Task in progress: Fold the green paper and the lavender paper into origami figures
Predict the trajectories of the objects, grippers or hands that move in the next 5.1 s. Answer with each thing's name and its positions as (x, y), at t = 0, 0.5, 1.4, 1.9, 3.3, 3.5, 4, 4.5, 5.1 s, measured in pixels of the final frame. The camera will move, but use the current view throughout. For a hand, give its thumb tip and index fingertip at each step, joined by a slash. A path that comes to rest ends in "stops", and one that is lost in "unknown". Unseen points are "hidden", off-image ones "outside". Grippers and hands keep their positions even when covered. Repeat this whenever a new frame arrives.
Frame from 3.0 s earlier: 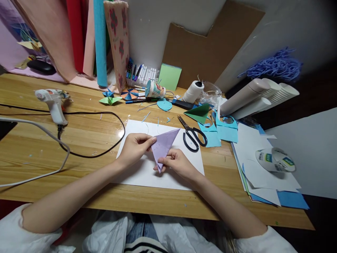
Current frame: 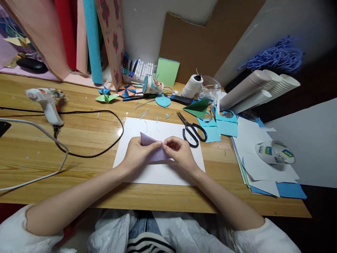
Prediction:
lavender paper: (155, 150) (147, 139) (153, 146) (163, 156) (170, 151) (172, 148) (175, 148) (167, 155) (158, 140)
left hand: (163, 143)/(161, 146) (152, 130)/(148, 132) (159, 138)/(158, 141) (159, 149)/(158, 151) (162, 148)/(158, 158) (165, 149)/(168, 156) (163, 158)/(176, 148) (166, 152)/(167, 153) (162, 141)/(160, 141)
right hand: (163, 146)/(163, 147) (171, 144)/(173, 145) (161, 147)/(165, 151) (167, 145)/(172, 146) (174, 138)/(174, 143) (175, 135)/(175, 140) (178, 134)/(178, 139) (168, 142)/(167, 144) (171, 140)/(171, 147)

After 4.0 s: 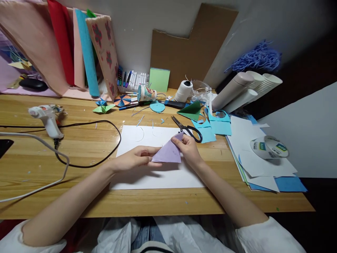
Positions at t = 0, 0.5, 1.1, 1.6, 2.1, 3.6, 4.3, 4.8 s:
lavender paper: (170, 152) (163, 159) (153, 146) (153, 146) (153, 146) (154, 144) (137, 131) (126, 123)
black scissors: (184, 129) (184, 129) (184, 129) (184, 129) (184, 129) (184, 129) (178, 130) (158, 155)
left hand: (158, 162)/(171, 152) (161, 156)/(163, 157) (157, 146)/(156, 146) (157, 147)/(157, 146) (161, 154)/(161, 153) (158, 146)/(156, 151) (145, 132)/(143, 132) (136, 126)/(132, 130)
right hand: (172, 138)/(173, 143) (163, 146)/(162, 149) (165, 144)/(167, 151) (165, 146)/(167, 151) (165, 146)/(168, 152) (171, 137)/(168, 142) (178, 139)/(180, 137) (168, 155)/(152, 170)

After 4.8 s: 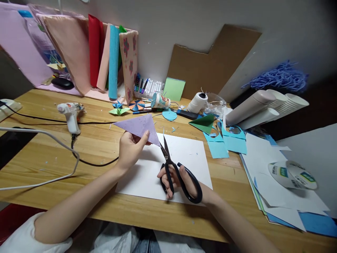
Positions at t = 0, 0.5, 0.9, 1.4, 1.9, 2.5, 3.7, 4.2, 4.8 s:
lavender paper: (142, 127) (141, 128) (140, 127) (140, 127) (141, 128) (139, 127) (147, 132) (150, 135) (154, 139)
black scissors: (170, 164) (168, 164) (168, 164) (168, 165) (165, 161) (163, 158) (164, 158) (165, 158) (173, 152)
left hand: (150, 132)/(146, 135) (150, 132)/(147, 134) (150, 131)/(147, 134) (151, 131)/(146, 134) (151, 131)/(147, 134) (149, 130)/(145, 132) (155, 135)/(152, 137) (158, 138)/(155, 139) (160, 142)/(158, 140)
right hand: (180, 166)/(161, 179) (175, 166)/(160, 178) (175, 166)/(160, 178) (171, 168)/(165, 182) (172, 161)/(162, 178) (163, 160)/(162, 173) (172, 158)/(157, 171) (171, 157)/(158, 170) (179, 149)/(166, 160)

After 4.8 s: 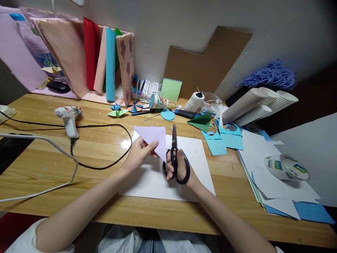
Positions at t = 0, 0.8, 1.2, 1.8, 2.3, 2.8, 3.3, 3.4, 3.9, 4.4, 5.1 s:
lavender paper: (155, 139) (159, 150) (153, 146) (149, 139) (147, 135) (147, 136) (147, 136) (148, 136) (147, 136) (148, 137) (150, 142)
black scissors: (174, 151) (177, 151) (171, 158) (167, 159) (167, 163) stops
left hand: (161, 142)/(159, 141) (164, 145)/(162, 148) (152, 136)/(147, 148) (160, 145)/(153, 139) (157, 144)/(151, 137) (157, 144)/(151, 138) (158, 144)/(152, 139) (158, 144)/(152, 138) (158, 145)/(152, 139) (159, 145)/(154, 140) (156, 139)/(154, 141)
right hand: (179, 148)/(167, 160) (167, 157)/(169, 161) (177, 158)/(162, 172) (177, 158)/(159, 175) (175, 161)/(161, 181) (175, 162)/(162, 181) (174, 162)/(164, 180) (172, 162)/(165, 181) (170, 163)/(165, 180) (166, 164)/(164, 178) (167, 163)/(164, 177)

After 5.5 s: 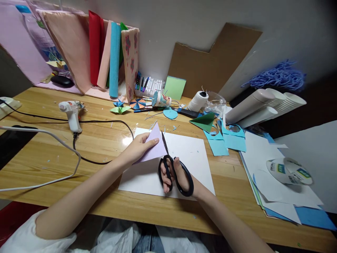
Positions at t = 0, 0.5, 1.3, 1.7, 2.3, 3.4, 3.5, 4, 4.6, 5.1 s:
lavender paper: (154, 145) (154, 145) (153, 152) (152, 153) (153, 155) (156, 157) (153, 153) (154, 159) (152, 150) (169, 146)
black scissors: (168, 157) (167, 157) (168, 161) (168, 162) (167, 162) (182, 145) (190, 140) (193, 136) stops
left hand: (161, 140)/(160, 142) (161, 140)/(159, 142) (160, 136)/(156, 145) (160, 136)/(155, 145) (161, 138)/(158, 148) (164, 139)/(162, 149) (159, 134)/(157, 146) (157, 141)/(156, 149) (154, 133)/(155, 140) (174, 163)/(167, 138)
right hand: (176, 157)/(162, 173) (170, 160)/(162, 172) (171, 161)/(162, 175) (166, 162)/(161, 175) (168, 161)/(161, 175) (179, 144)/(176, 155) (184, 140)/(186, 148) (194, 139)/(196, 136) (179, 145)/(173, 135) (173, 148)/(171, 153)

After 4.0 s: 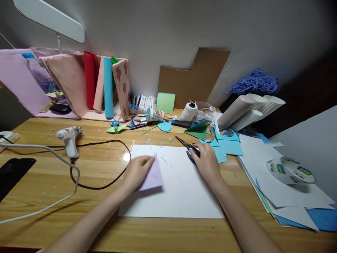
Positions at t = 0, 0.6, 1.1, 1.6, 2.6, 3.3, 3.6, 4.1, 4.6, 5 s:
lavender paper: (153, 176) (150, 168) (166, 161) (167, 164) (164, 165) (169, 162) (168, 163) (166, 164) stops
left hand: (154, 157)/(154, 165) (151, 150)/(152, 156) (172, 178)/(164, 153) (161, 161)/(168, 158) (159, 157)/(162, 157) (173, 178)/(171, 159) (169, 166)/(165, 161) (164, 162)/(163, 164) stops
right hand: (191, 150)/(192, 146) (175, 160)/(168, 150) (170, 163)/(169, 168) (174, 163)/(172, 148) (171, 173)/(167, 169) (175, 161)/(179, 160) (172, 163)/(181, 160) (174, 160)/(175, 162) (173, 162)/(176, 164) (172, 163)/(175, 164)

